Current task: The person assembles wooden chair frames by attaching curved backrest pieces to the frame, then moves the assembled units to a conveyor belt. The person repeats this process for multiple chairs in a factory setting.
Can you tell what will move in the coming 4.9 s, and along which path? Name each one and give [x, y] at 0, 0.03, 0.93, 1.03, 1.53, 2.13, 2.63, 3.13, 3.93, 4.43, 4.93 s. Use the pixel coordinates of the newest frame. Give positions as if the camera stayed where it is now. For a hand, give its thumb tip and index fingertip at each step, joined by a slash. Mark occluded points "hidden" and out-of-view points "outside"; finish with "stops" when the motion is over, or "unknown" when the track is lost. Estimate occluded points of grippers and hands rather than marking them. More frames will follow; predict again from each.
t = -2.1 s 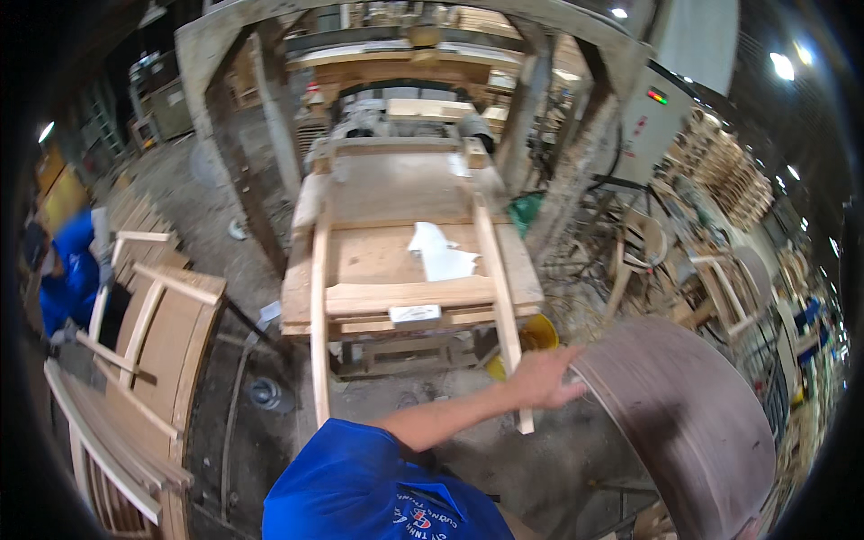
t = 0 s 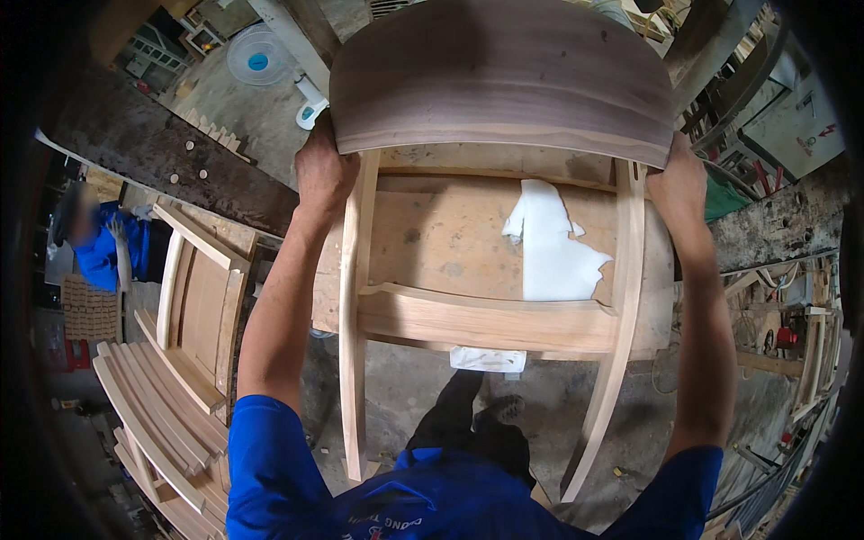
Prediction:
curved dark wood backrest: [499, 78] [503, 78] [505, 90] [505, 91] [502, 88] [497, 69] [492, 63] [477, 81] [497, 81] [511, 35] outside
light wooden chair frame: [486, 321] [486, 321] [486, 321] [486, 321] [486, 321] [486, 321] [486, 321] [486, 321] [486, 321] [499, 268] [507, 199]
left hand: [348, 138]/[337, 109] [349, 138]/[338, 107] [356, 136]/[335, 111] [346, 132]/[337, 109] [345, 133]/[339, 107] [346, 125]/[341, 108] [343, 128]/[340, 105] [339, 144]/[327, 121] [336, 298]/[330, 298] [355, 406]/[367, 410] [352, 343]/[360, 342]
right hand: [655, 156]/[668, 143] [654, 156]/[668, 143] [660, 167]/[663, 148] [660, 169]/[663, 147] [660, 172]/[664, 152] [659, 169]/[662, 142] [652, 162]/[657, 138] [763, 60]/[746, 40] [658, 208]/[678, 185] [597, 430]/[585, 435] [618, 366]/[605, 377]

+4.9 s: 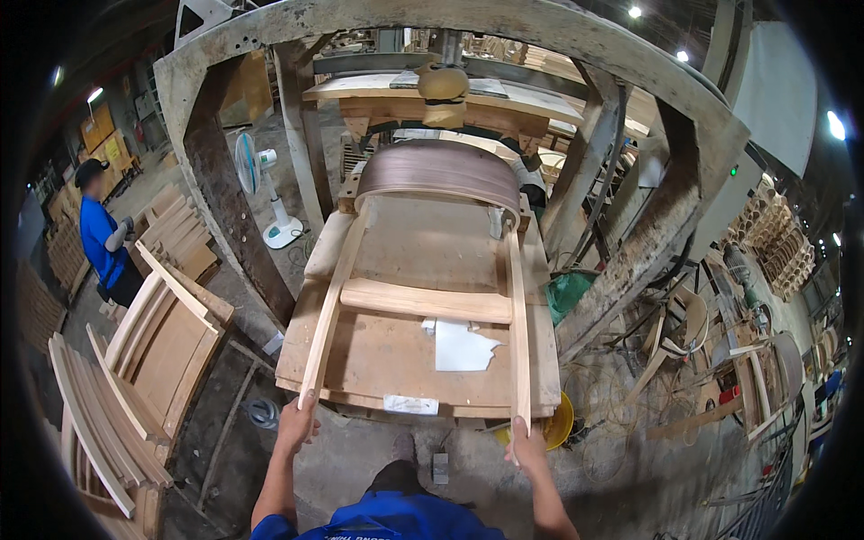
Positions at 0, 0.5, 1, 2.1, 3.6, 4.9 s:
curved dark wood backrest: [440, 171] [435, 159] [427, 151] [428, 159] [428, 166] [446, 171]
light wooden chair frame: [425, 302] [415, 282] [424, 262] [426, 262] stops
left hand: [310, 392]/[313, 400] [291, 352]/[296, 364] [323, 344]/[326, 358] [326, 344]/[328, 357] [325, 344]/[328, 358] [318, 337]/[321, 356]
right hand: [518, 418]/[512, 434] [484, 412]/[480, 427] [515, 361]/[513, 378] [518, 364]/[514, 380] [519, 364]/[513, 383] [514, 361]/[507, 378]

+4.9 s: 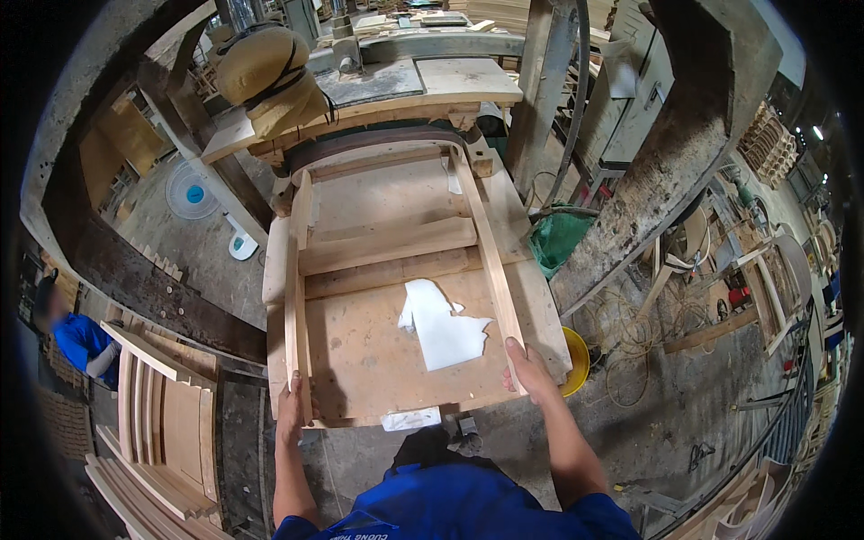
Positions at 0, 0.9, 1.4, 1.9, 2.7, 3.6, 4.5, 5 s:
curved dark wood backrest: [374, 139] [404, 132] [387, 131] [383, 134] [381, 135] [389, 133] [339, 136] [312, 124]
light wooden chair frame: [389, 246] [387, 247] [390, 246] [392, 245] [390, 244] [389, 244] [375, 240] [344, 213]
left hand: [297, 372]/[309, 384] [304, 376]/[316, 386] [298, 368]/[320, 378] [297, 367]/[316, 380] [288, 367]/[311, 381] [293, 375]/[313, 388] [264, 367]/[297, 384] [184, 353]/[240, 362]
right hand: [511, 339]/[508, 353] [516, 344]/[512, 356] [517, 346]/[503, 358] [515, 347]/[504, 360] [515, 346]/[507, 361] [514, 345]/[508, 361] [529, 342]/[514, 361] [599, 304]/[535, 336]

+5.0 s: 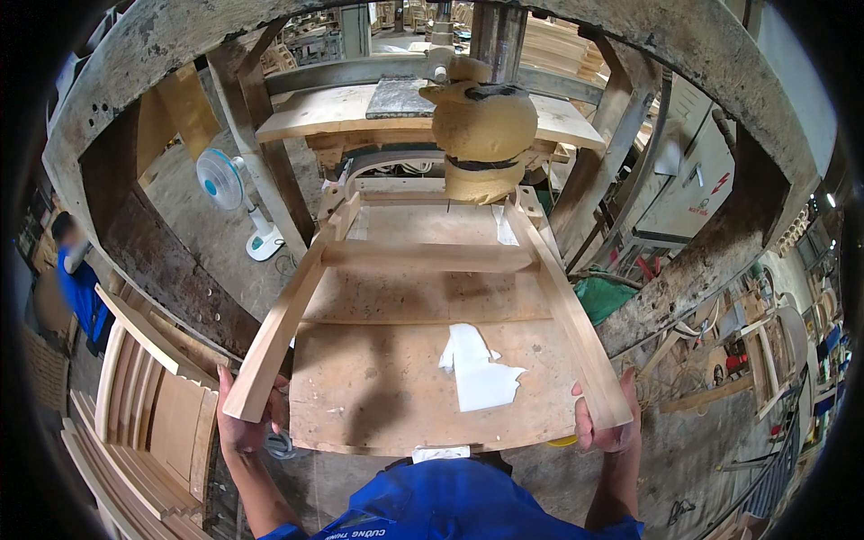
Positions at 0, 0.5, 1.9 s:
curved dark wood backrest: [412, 159] [409, 147] [426, 193]
light wooden chair frame: [429, 258] [429, 245] [431, 340]
left hand: [217, 364]/[280, 383] [214, 328]/[276, 348] [322, 431]/[331, 437]
right hand: [636, 368]/[576, 392] [650, 343]/[591, 362] [541, 448]/[538, 454]

